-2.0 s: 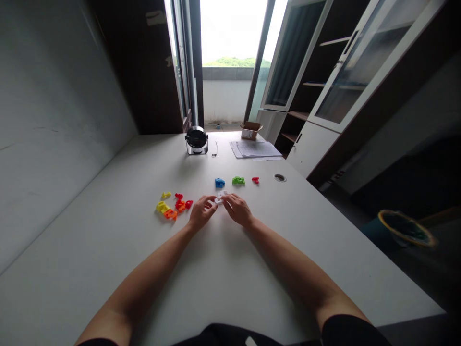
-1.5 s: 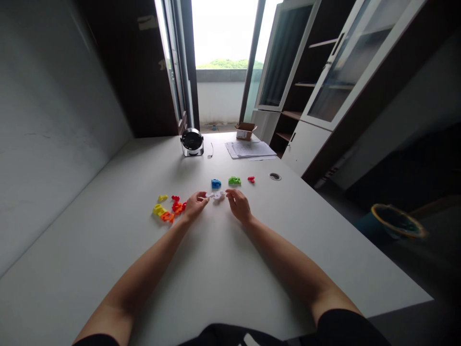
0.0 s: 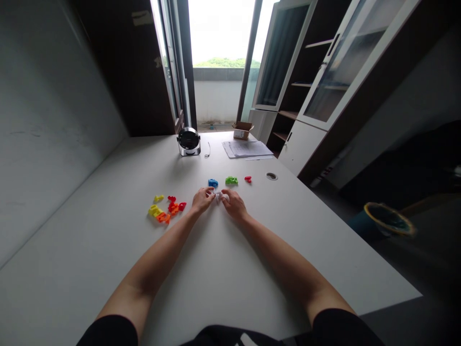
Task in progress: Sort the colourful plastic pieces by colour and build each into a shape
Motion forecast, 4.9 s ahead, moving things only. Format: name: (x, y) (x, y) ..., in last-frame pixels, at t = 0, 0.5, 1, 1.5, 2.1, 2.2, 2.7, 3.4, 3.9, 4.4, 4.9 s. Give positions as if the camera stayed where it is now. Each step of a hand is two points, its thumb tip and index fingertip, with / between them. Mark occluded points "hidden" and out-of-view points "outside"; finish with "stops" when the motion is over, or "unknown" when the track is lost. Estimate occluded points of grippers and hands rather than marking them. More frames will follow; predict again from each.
red plastic piece: (182, 206) (182, 206) (182, 206) (182, 206) (182, 206) (182, 206) (187, 206) (194, 207) (200, 206) (206, 207) (206, 208)
left hand: (216, 194)/(214, 189) (214, 194)/(213, 189) (212, 195)/(213, 189) (211, 196)/(212, 190) (210, 195)/(212, 192) (210, 195)/(212, 192) (198, 197)/(202, 194) (196, 208)/(196, 202) (202, 208)/(201, 206) (204, 211)/(201, 201) (203, 212)/(203, 205)
right hand: (223, 197)/(221, 192) (221, 199)/(220, 191) (220, 201)/(218, 194) (223, 198)/(221, 193) (223, 197)/(222, 200) (223, 198)/(222, 200) (221, 201)/(220, 204) (216, 206)/(214, 209) (212, 206)/(210, 207) (211, 211)/(205, 206) (210, 211)/(208, 208)

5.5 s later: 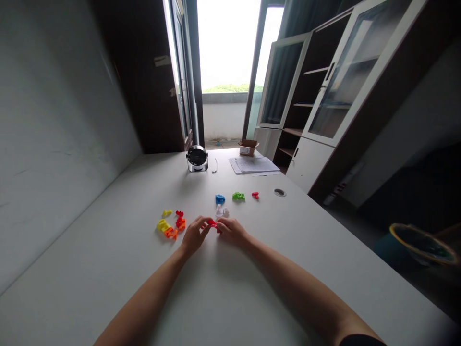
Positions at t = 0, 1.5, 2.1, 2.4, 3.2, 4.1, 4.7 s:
right hand: (217, 224)/(217, 231) (217, 225)/(218, 227) (218, 223)/(222, 231) (218, 225)/(215, 222) (217, 230)/(214, 227) (219, 227)/(216, 225) (218, 228)/(217, 224)

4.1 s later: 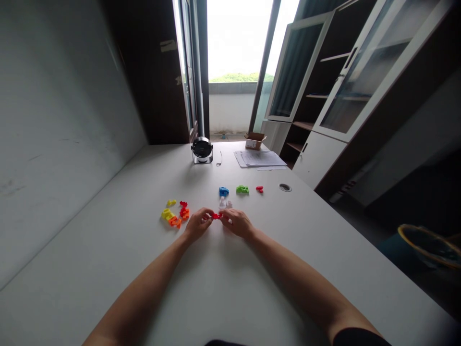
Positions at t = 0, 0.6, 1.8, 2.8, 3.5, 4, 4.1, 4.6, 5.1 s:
left hand: (211, 219)/(215, 216) (214, 218)/(214, 217) (214, 218)/(214, 220) (210, 214)/(210, 223) (215, 221)/(216, 219) (216, 221)/(212, 224) stops

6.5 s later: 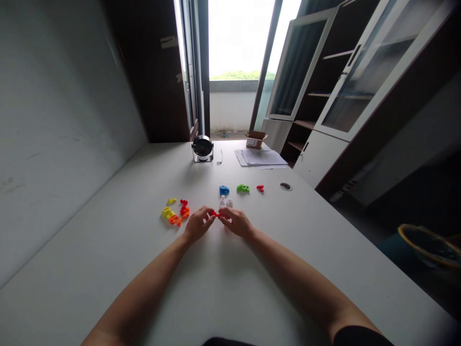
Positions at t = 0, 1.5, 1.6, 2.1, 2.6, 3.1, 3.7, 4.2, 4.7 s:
red plastic piece: (214, 213) (216, 211) (216, 211) (216, 213) (216, 213) (216, 212) (217, 214) (224, 206) (274, 191)
left hand: (214, 216)/(215, 216) (214, 215)/(215, 217) (214, 215)/(215, 218) (213, 214)/(216, 216) (213, 214)/(217, 215) (213, 214)/(217, 212) (213, 215)/(217, 211) (211, 214)/(216, 211) (191, 206)/(193, 204)
right hand: (220, 218)/(219, 213) (222, 215)/(219, 209) (222, 216)/(218, 209) (221, 218)/(218, 210) (221, 219)/(218, 211) (221, 219)/(219, 213) (220, 221)/(218, 212) (225, 212)/(224, 204) (269, 193)/(275, 190)

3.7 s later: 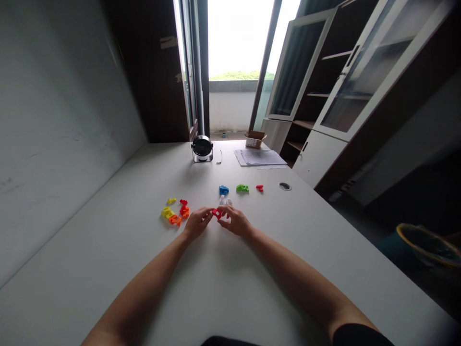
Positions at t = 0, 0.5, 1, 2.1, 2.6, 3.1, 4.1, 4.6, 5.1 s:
red plastic piece: (216, 213) (223, 206) (273, 191) (265, 185) (263, 188) stops
red plastic piece: (184, 209) (184, 209) hidden (180, 205) (206, 207) (211, 215) (215, 213) stops
left hand: (213, 214)/(217, 211) (211, 214)/(215, 211) (191, 206)/(192, 203) (182, 206)/(182, 207) (203, 207)/(203, 207) (209, 212)/(210, 215) (214, 215)/(215, 211) (212, 213)/(214, 211) (211, 213)/(212, 208)
right hand: (220, 220)/(217, 211) (224, 211)/(223, 203) (268, 193)/(274, 189) (265, 186)/(264, 186) (218, 211)/(213, 204) (217, 217)/(211, 212) (219, 209)/(220, 219) (216, 215)/(216, 210) (218, 213)/(216, 210)

